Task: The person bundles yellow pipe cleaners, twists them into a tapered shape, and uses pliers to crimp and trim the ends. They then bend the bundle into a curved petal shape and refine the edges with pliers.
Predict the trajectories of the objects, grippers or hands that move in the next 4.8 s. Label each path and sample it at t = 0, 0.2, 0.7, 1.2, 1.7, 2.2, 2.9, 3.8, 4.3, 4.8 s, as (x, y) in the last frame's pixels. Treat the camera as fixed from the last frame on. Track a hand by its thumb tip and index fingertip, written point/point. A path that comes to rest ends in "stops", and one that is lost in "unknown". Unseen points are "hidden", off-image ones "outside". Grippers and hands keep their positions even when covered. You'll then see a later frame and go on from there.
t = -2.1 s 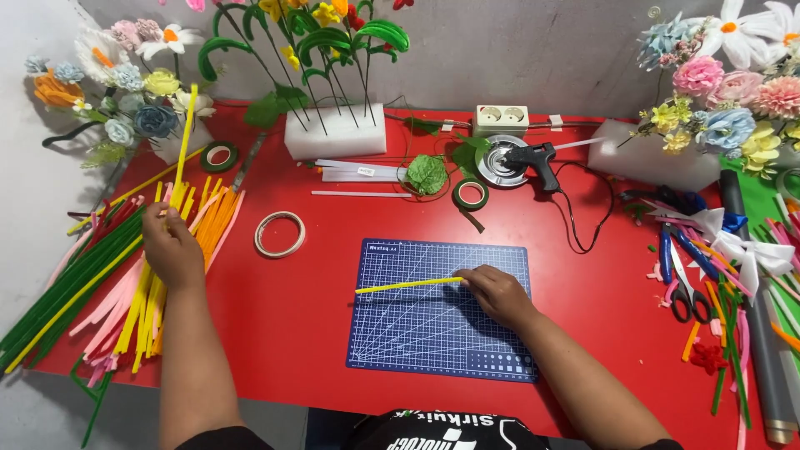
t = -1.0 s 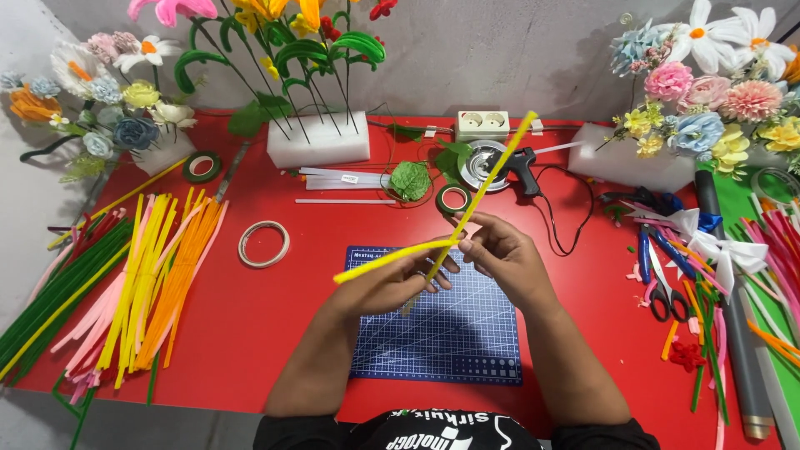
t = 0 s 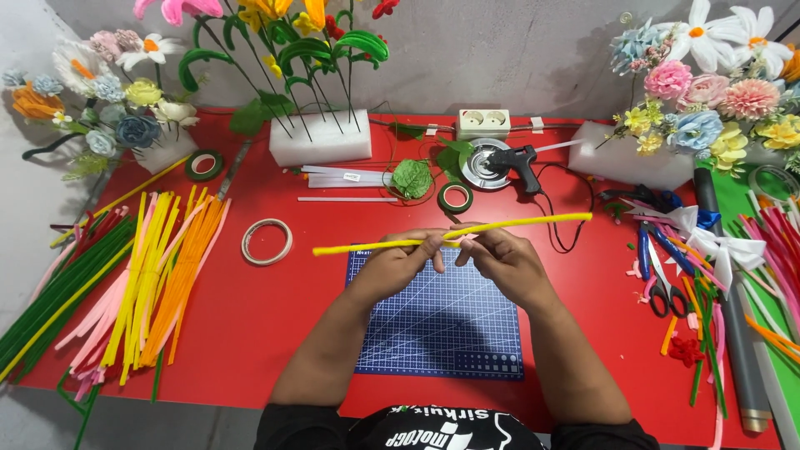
yellow pipe cleaner: (419, 241) (421, 236) (432, 234) (445, 237) (437, 239) (437, 234) (443, 242) (430, 212) stops
yellow pipe cleaner: (469, 230) (458, 233) (460, 227) (453, 218) (472, 235) (466, 228) (467, 232) (447, 212) stops
left hand: (439, 236)/(454, 233) (435, 231)/(440, 262) (444, 236)/(450, 238) (441, 233)/(456, 226) (452, 246)/(459, 242) (450, 244)/(451, 231) (455, 246)/(456, 243) (431, 212)/(435, 207) (428, 212)/(431, 206) (439, 213)/(438, 207)
right hand: (462, 237)/(451, 243) (472, 254)/(466, 245) (464, 272)/(460, 239) (546, 217)/(541, 191) (460, 249)/(446, 221) (457, 244)/(454, 230) (461, 246)/(460, 226) (448, 247)/(444, 225) (432, 245)/(438, 225) (432, 247)/(439, 230)

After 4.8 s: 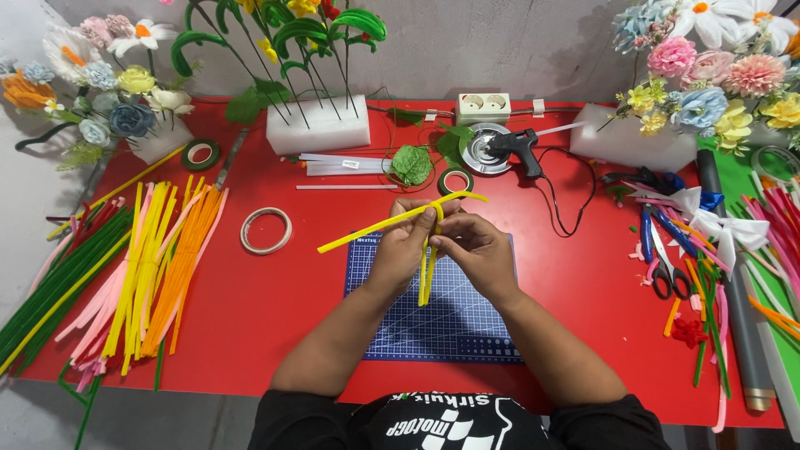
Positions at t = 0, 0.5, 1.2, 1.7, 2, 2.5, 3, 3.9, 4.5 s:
yellow pipe cleaner: (431, 209) (429, 215) (449, 238) (454, 247) (452, 246) (446, 228) (453, 230) (477, 255) (466, 240)
left hand: (436, 206)/(436, 201) (440, 209)/(433, 204) (460, 246)/(463, 234) (469, 264)/(481, 254) (469, 274)/(476, 267) (457, 232)/(471, 255) (446, 223)/(460, 244) (470, 249)/(484, 270) (460, 227)/(468, 262)
right hand: (430, 241)/(437, 224) (442, 236)/(455, 228) (465, 244)/(463, 227) (465, 240)/(459, 233) (459, 245)/(460, 236) (458, 230)/(457, 230) (476, 242)/(460, 216) (512, 217)/(502, 225) (472, 223)/(480, 206)

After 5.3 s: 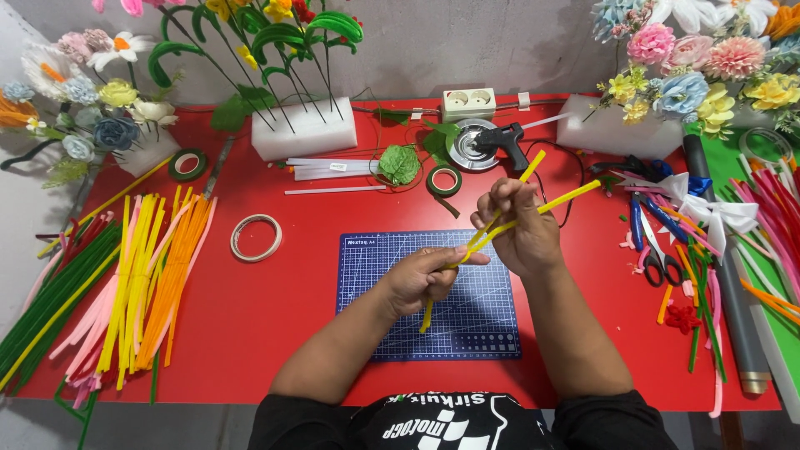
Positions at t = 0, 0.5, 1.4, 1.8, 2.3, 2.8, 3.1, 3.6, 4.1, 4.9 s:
yellow pipe cleaner: (475, 246) (488, 244) (482, 239) (481, 237) (467, 234) (485, 241) (482, 238) (479, 229) (485, 243) (412, 211)
left hand: (461, 249)/(485, 261) (467, 256)/(488, 266) (464, 248)/(487, 263) (462, 241)/(486, 251) (451, 237)/(477, 250) (465, 246)/(485, 264) (468, 246)/(494, 250) (464, 242)/(482, 254) (472, 251)/(476, 270) (408, 221)/(423, 225)
right hand: (533, 184)/(500, 191) (591, 191)/(546, 180) (519, 193)/(495, 194) (521, 199)/(488, 208) (518, 186)/(487, 207) (540, 190)/(507, 212) (545, 182)/(513, 203) (511, 187)/(492, 193) (537, 176)/(506, 207) (419, 247)/(422, 212)

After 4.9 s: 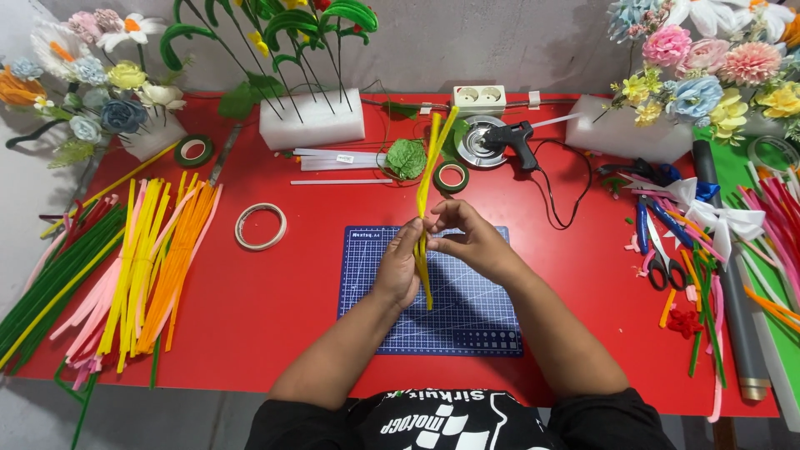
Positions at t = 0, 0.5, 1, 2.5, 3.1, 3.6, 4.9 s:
yellow pipe cleaner: (422, 210) (421, 210) (444, 210) (447, 225) (457, 237) (463, 231) (465, 247)
left hand: (418, 220)/(432, 224) (413, 206)/(431, 207) (435, 207)/(446, 186) (454, 232)/(452, 216) (457, 240)/(458, 227) (469, 237)/(463, 223) (463, 241)/(462, 232)
right hand: (428, 247)/(433, 211) (450, 225)/(437, 214) (476, 218)/(476, 206) (463, 234)/(473, 225) (470, 233)/(469, 239) (469, 228)/(468, 227) (469, 244)/(469, 241)

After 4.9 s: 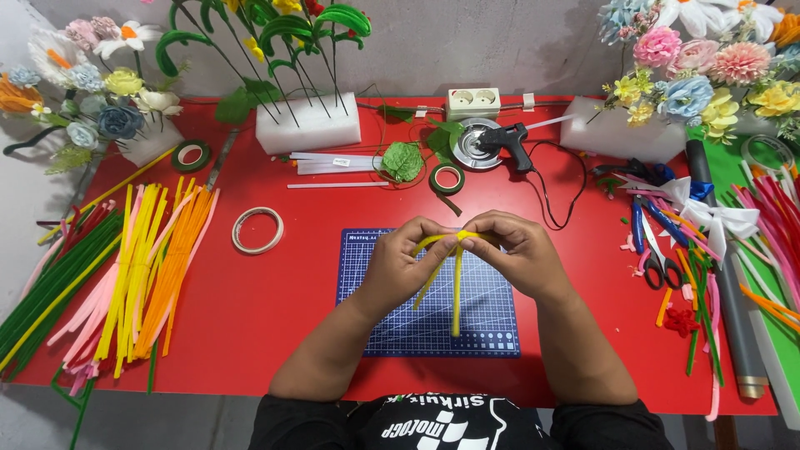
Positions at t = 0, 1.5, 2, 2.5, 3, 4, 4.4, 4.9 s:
yellow pipe cleaner: (458, 246) (460, 247) (453, 235) (450, 225) (441, 228) (447, 233) (454, 248) (441, 244)
left hand: (455, 240)/(454, 232) (444, 235)/(449, 223) (450, 236)/(443, 215) (450, 218)/(442, 197) (429, 207)/(423, 194) (436, 221)/(435, 212) (447, 228)/(448, 223) (410, 203)/(410, 201)
right hand: (461, 243)/(461, 240) (453, 249)/(448, 218) (454, 239)/(452, 220) (450, 232)/(444, 195) (419, 248)/(427, 193) (468, 253)/(444, 236) (448, 239)/(446, 252) (446, 250)/(446, 268)

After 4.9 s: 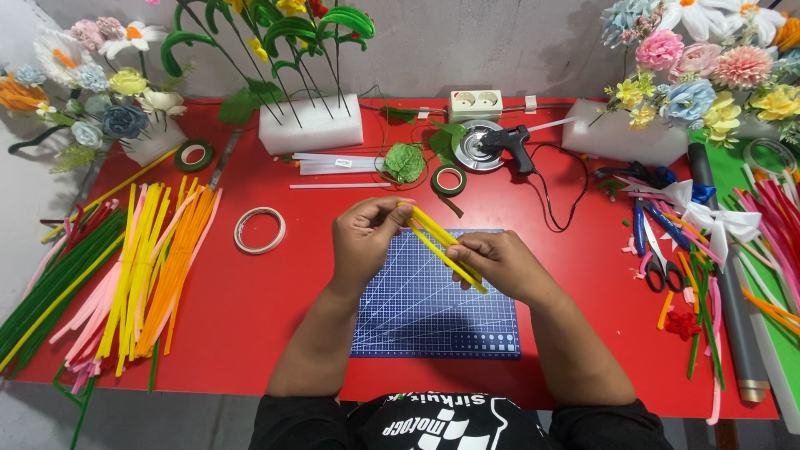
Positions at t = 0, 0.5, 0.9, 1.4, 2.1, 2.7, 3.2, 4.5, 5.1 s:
yellow pipe cleaner: (444, 245) (453, 237) (449, 233) (451, 232) (441, 240) (446, 263) (446, 263) hidden (457, 293)
left hand: (413, 204)/(414, 201) (453, 243)/(451, 230) (450, 233)/(447, 222) (446, 228)/(440, 219) (418, 229)/(418, 215) (425, 257)/(431, 269) (432, 269)/(428, 297) (455, 262)/(440, 291) (417, 274)/(407, 311)
right hand: (449, 250)/(449, 268) (450, 251)/(450, 228) (449, 243)/(447, 237) (451, 243)/(449, 237) (467, 251)/(464, 256) (469, 267)/(462, 276) (485, 264)/(478, 268) (460, 283)/(454, 271) (498, 298)/(502, 324)

